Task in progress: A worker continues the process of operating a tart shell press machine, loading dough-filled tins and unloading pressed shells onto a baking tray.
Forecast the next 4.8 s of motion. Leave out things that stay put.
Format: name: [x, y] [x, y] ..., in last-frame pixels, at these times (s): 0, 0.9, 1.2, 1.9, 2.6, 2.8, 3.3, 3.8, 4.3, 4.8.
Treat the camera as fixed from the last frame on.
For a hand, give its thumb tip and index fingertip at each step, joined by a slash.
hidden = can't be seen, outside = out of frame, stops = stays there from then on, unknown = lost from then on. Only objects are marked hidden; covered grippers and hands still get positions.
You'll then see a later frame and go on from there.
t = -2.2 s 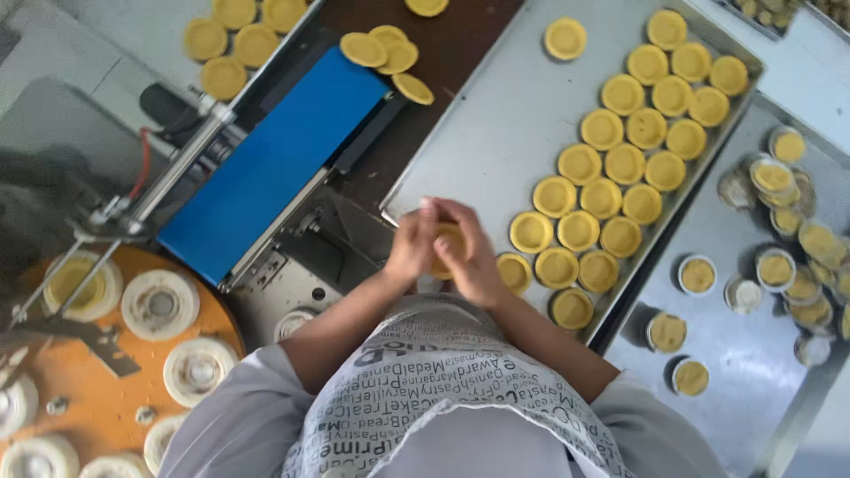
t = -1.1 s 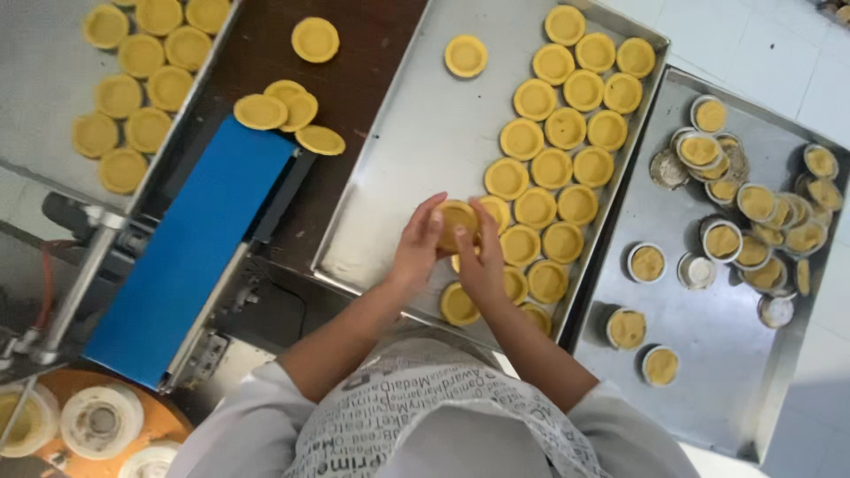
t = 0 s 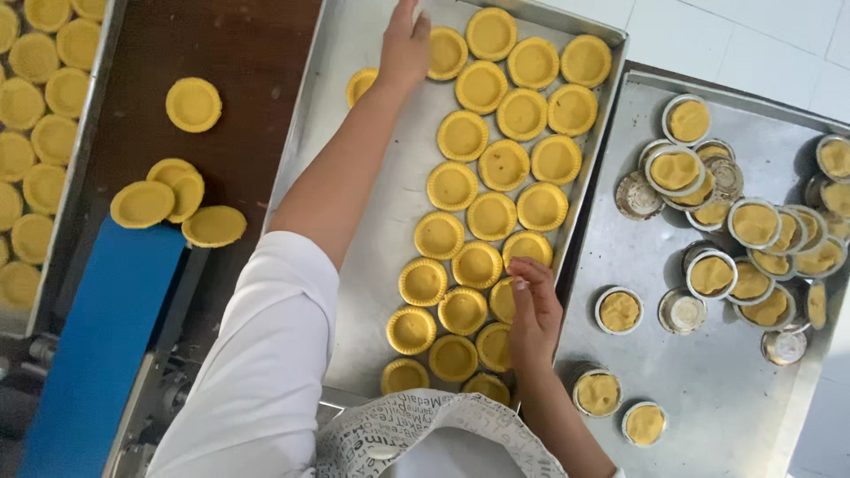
yellow tart shell: [363, 88] [389, 297] [378, 304] [425, 102] [439, 97] [437, 97] [427, 93] [430, 99] stops
yellow tart shell: [214, 226] [214, 226] [214, 226] [214, 226] [214, 226] [214, 226] [214, 226] [214, 226] [214, 226] [183, 270]
left hand: [422, 13]/outside [385, 279]/[393, 261] [301, 276]/[327, 249] [404, 80]/[408, 69] [418, 85]/[412, 57] [417, 98]/[422, 68] [407, 92]/[412, 73] [413, 95]/[406, 68] [187, 217]/[162, 226] [200, 279]/[182, 288]
right hand: [521, 279]/[511, 270] [355, 310]/[354, 277] [385, 308]/[404, 273] [442, 289]/[433, 278] [430, 300]/[422, 288] [428, 307]/[418, 298] [424, 303]/[415, 294] [423, 299]/[413, 290] [378, 323]/[369, 317] [359, 360]/[352, 349]

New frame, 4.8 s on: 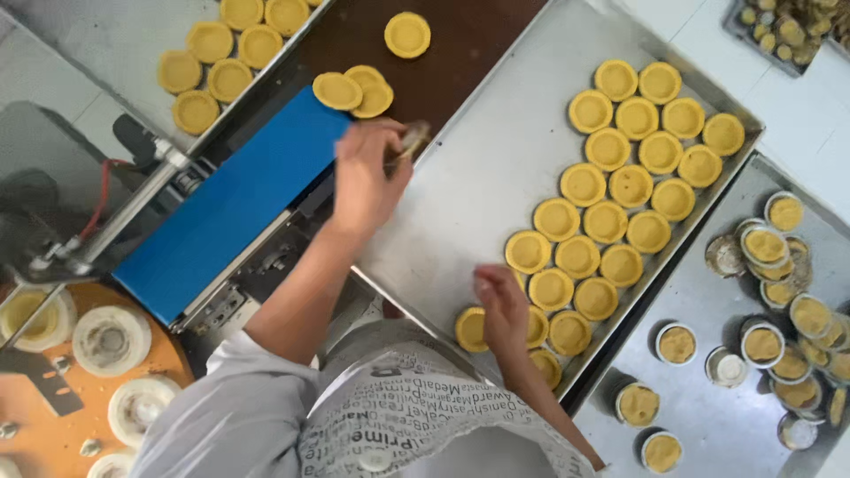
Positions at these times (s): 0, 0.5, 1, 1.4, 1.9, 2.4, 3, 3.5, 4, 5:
yellow tart shell: [409, 141] [471, 250] [446, 278] [439, 299] [451, 264] [501, 238] [561, 139] [569, 142] stops
yellow tart shell: [337, 90] [337, 90] [337, 90] [337, 90] [337, 90] [337, 90] [337, 90] [337, 90] [337, 90] [451, 250]
left hand: [403, 158]/[398, 155] [443, 225]/[465, 219] [400, 214]/[420, 179] [437, 242]/[464, 253] [445, 244]/[450, 220] [487, 214]/[490, 203] [553, 144]/[556, 124] [557, 167]/[560, 144] [438, 101]/[441, 79] [450, 217]/[461, 215]
right hand: [483, 281]/[478, 271] [522, 247]/[496, 209] [450, 279]/[470, 247] [460, 269]/[453, 242] [460, 272]/[478, 244] [508, 242]/[528, 218] [601, 203]/[596, 199] [585, 167]/[603, 153] [542, 224]/[541, 210] [441, 235]/[444, 204]

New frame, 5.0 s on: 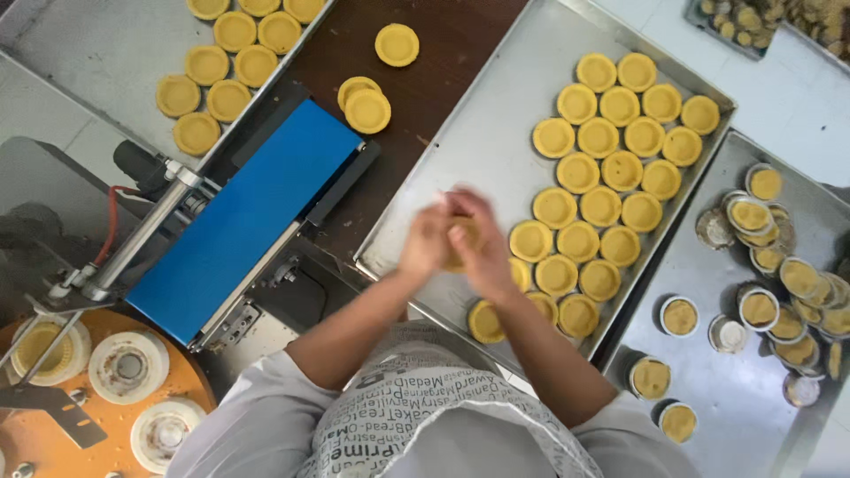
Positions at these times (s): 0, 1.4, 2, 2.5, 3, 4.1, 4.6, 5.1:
yellow tart shell: [460, 242] [493, 236] [494, 243] [485, 224] [492, 233] [534, 167] stops
yellow tart shell: [356, 89] [356, 89] [356, 89] [356, 89] [356, 89] [356, 89] [367, 89] [483, 251]
left hand: [455, 210]/[465, 209] [490, 233]/[487, 202] [477, 206]/[503, 206] [467, 195]/[484, 180] [476, 194]/[497, 211] [432, 114]/[431, 103] [376, 115]/[362, 86] [486, 221]/[495, 233]
right hand: [452, 225]/[451, 196] [515, 224]/[512, 208] [527, 191]/[512, 168] [494, 229]/[508, 199] [524, 203]/[514, 183] [564, 223]/[561, 211] [519, 226]/[515, 223] [480, 215]/[484, 207]

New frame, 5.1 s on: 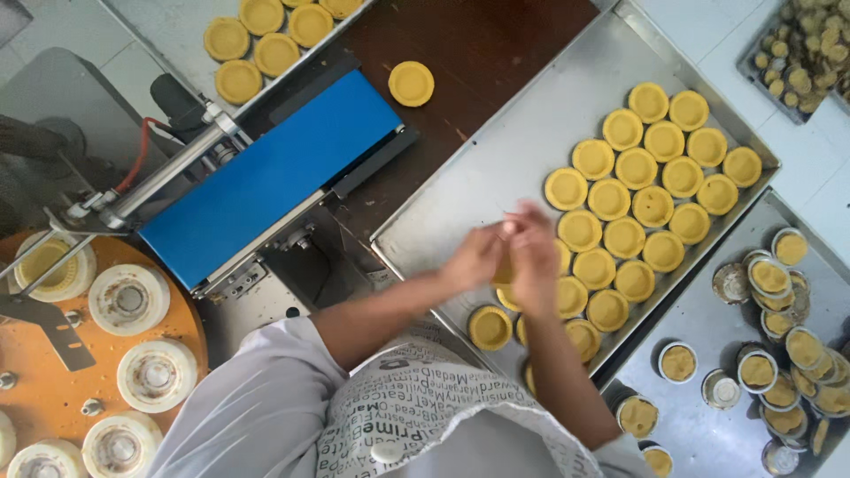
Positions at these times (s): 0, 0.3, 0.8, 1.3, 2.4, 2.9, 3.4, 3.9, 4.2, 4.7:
yellow tart shell: [503, 263] [486, 269] [467, 292] [486, 280] [534, 218] stops
yellow tart shell: [410, 84] [410, 84] [410, 84] [410, 84] [410, 84] [409, 85] [503, 227] [489, 272] [497, 281] [492, 251]
left hand: [511, 233]/[516, 247] [465, 201]/[487, 173] [474, 237]/[486, 264] [505, 252]/[511, 257] [525, 238]/[534, 222] [406, 93]/[391, 62] [503, 229]/[502, 202] [465, 200]/[477, 184] [506, 249]/[517, 253] [476, 235]/[486, 231]
right hand: [508, 226]/[512, 219] [489, 267]/[500, 237] [468, 273]/[483, 241] [515, 244]/[512, 221] [564, 247]/[566, 239] [564, 251]/[560, 243] [569, 239]/[556, 223] [498, 273]/[524, 249] [509, 254]/[515, 235] [501, 245]/[510, 231]

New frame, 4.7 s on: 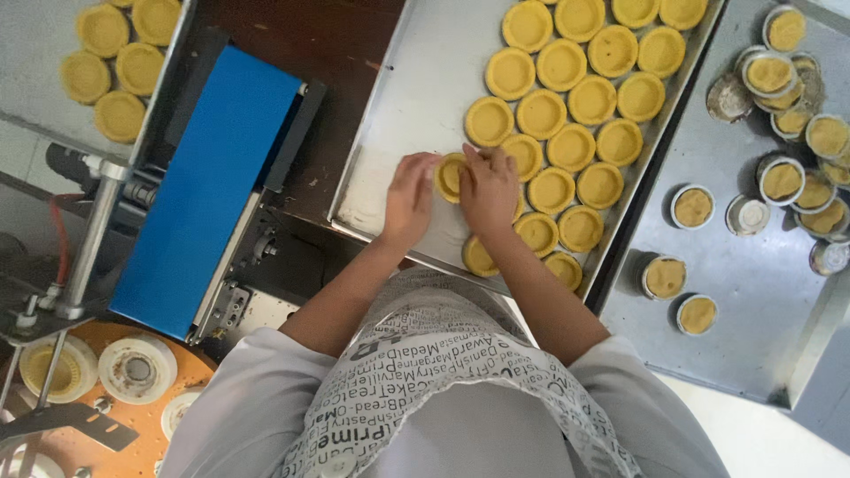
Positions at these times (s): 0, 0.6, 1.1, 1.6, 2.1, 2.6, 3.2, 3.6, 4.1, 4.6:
yellow tart shell: [454, 177] [469, 165] [458, 165] stops
stack of dough-filled tins: [663, 276] [663, 276] [650, 280] [699, 316] [791, 347] [734, 331] [667, 304] [714, 320] [688, 328] [683, 321]
dough-filled tin: hidden hidden hidden hidden [815, 136] [724, 155] stops
left hand: [428, 168]/[439, 158] [470, 205]/[480, 175] [585, 240]/[608, 216] [694, 209]/[712, 203] [770, 197]/[798, 165] [692, 232]/[721, 211] [698, 220]/[725, 184] [681, 261]/[697, 238] [728, 243]/[746, 214] [732, 238]/[750, 185]
right hand: [463, 166]/[466, 147] [549, 218]/[547, 213] [618, 277]/[648, 257] [663, 333]/[688, 306] [790, 336]/[769, 302] [701, 331]/[708, 298] [639, 314]/[650, 278] [686, 325]/[706, 291] [667, 332]/[667, 296] [662, 328]/[666, 292]

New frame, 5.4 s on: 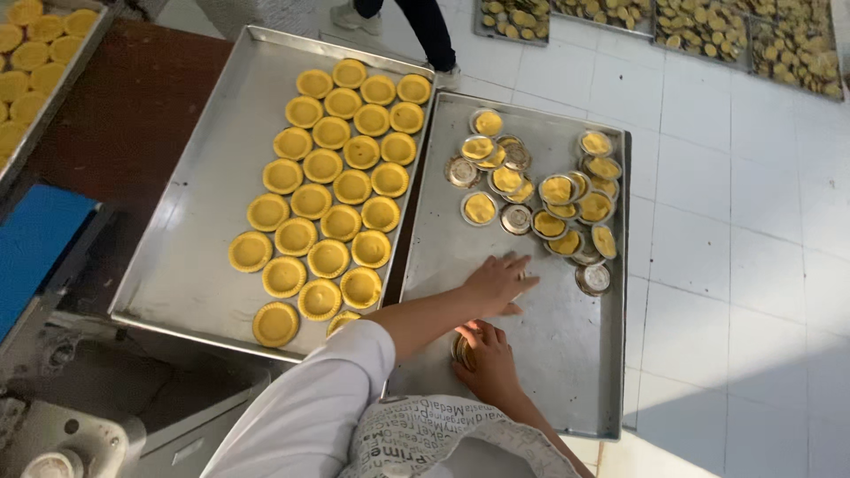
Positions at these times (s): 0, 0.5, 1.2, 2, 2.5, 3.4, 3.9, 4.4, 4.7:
stack of dough-filled tins: [466, 349] [486, 340] [407, 316] outside outside outside outside outside outside
upside-down metal tin: [487, 271] [471, 278] hidden hidden hidden hidden hidden hidden hidden
dough-filled tin: hidden hidden [352, 339] outside outside outside outside outside hidden
left hand: [521, 312]/[537, 278] [485, 277]/[488, 273] [357, 302]/[372, 296] outside outside outside outside outside outside
right hand: [455, 364]/[459, 327] [475, 347]/[478, 322] [410, 304]/[403, 282] outside outside outside outside outside outside

